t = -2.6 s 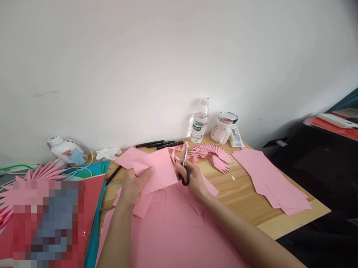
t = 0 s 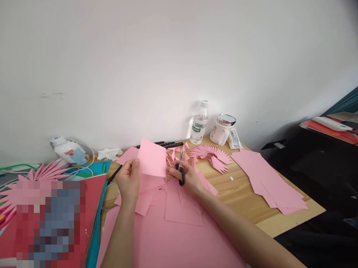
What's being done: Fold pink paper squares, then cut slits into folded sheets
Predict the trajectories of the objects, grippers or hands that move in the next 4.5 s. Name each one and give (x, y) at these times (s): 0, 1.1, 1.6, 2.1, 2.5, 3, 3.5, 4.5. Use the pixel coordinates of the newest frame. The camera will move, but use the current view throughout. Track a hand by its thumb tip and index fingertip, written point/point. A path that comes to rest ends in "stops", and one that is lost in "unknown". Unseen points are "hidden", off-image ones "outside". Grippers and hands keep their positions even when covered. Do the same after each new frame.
black-handled scissors: (181, 167) (193, 162) (196, 160) (202, 160) (195, 163) (188, 164) stops
pink paper square: (152, 161) (160, 162) (166, 167) (174, 185) (185, 189) stops
folded pink paper sheet: (152, 183) (152, 183) (152, 183) (152, 183) (152, 183) (150, 172) (144, 168) (158, 173)
left hand: (137, 161)/(139, 163) (146, 162)/(146, 166) (156, 168)/(156, 167) (165, 174)/(164, 174) (171, 171)/(167, 160) (156, 180)/(160, 164) (126, 163)/(134, 162) unknown
right hand: (171, 171)/(172, 166) (182, 161)/(185, 156) (186, 157)/(189, 153) (194, 156)/(198, 152) (187, 160)/(191, 156) (178, 164)/(182, 159) (174, 166)/(177, 162) (175, 168)/(175, 163)

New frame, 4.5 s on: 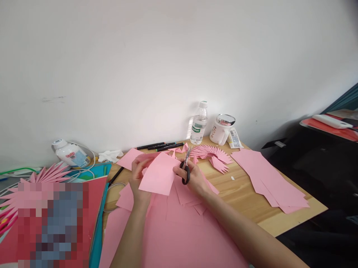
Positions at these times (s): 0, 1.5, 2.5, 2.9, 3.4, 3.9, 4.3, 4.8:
black-handled scissors: (186, 165) (195, 160) (171, 188) (174, 185) stops
folded pink paper sheet: (159, 173) (166, 159) (151, 154) (156, 156) stops
right hand: (175, 168)/(176, 163) (187, 160)/(187, 156) (164, 204)/(164, 190) (165, 198)/(167, 182) (165, 200)/(169, 182) (165, 202)/(169, 182) (164, 200)/(167, 182) (164, 197)/(168, 182)

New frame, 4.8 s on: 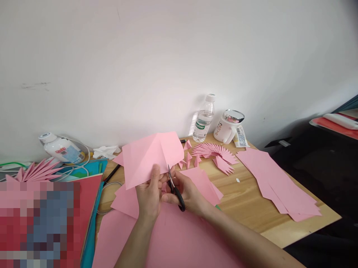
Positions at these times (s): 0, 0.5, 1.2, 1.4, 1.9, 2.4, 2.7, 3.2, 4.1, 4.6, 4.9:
right hand: (164, 205)/(168, 185) (164, 202)/(169, 186) (165, 200)/(168, 186) (164, 200)/(168, 187) (165, 199)/(169, 187) (164, 197)/(169, 187) (166, 198)/(174, 177) (166, 195)/(174, 177) (164, 192)/(174, 177) (164, 191)/(176, 178) (165, 191)/(172, 174)

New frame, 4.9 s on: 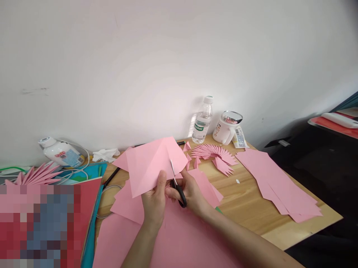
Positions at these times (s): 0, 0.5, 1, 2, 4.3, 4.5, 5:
black-handled scissors: (177, 185) (178, 184) (178, 184) (180, 181) (187, 170) (186, 171) (197, 162)
folded pink paper sheet: (157, 163) (160, 163) (161, 163) (164, 163) (163, 179) (162, 178) (161, 162)
left hand: (165, 172)/(165, 173) (168, 174)/(168, 181) unknown
right hand: (164, 194)/(171, 176) (165, 192)/(171, 172) (165, 190)/(171, 173) (167, 186)/(169, 183) (179, 176)/(181, 174) (182, 178)/(181, 174) (187, 160)/(189, 153)

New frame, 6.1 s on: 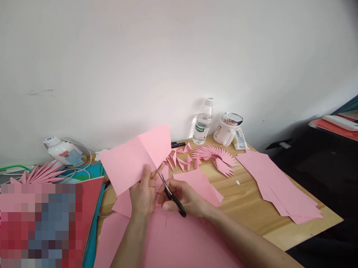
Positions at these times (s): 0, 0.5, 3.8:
folded pink paper sheet: (140, 158) (137, 159) (148, 161)
left hand: (150, 164)/(138, 152) (150, 164)/(137, 153) (159, 168)/(161, 164)
right hand: (166, 216)/(165, 197) (166, 212)/(164, 197) (168, 203)/(165, 193)

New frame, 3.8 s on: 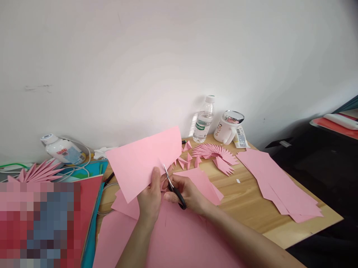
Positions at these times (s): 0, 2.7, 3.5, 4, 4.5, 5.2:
folded pink paper sheet: (148, 159) (152, 161) (154, 163) (155, 162) (155, 162) (158, 162)
left hand: (159, 167)/(160, 162) (159, 170)/(155, 164) (162, 172)/(159, 170) (164, 170)/(164, 170) (164, 171)/(164, 171) (168, 172)/(170, 178)
right hand: (167, 202)/(165, 192) (163, 198)/(171, 185) (165, 197)/(174, 187) stops

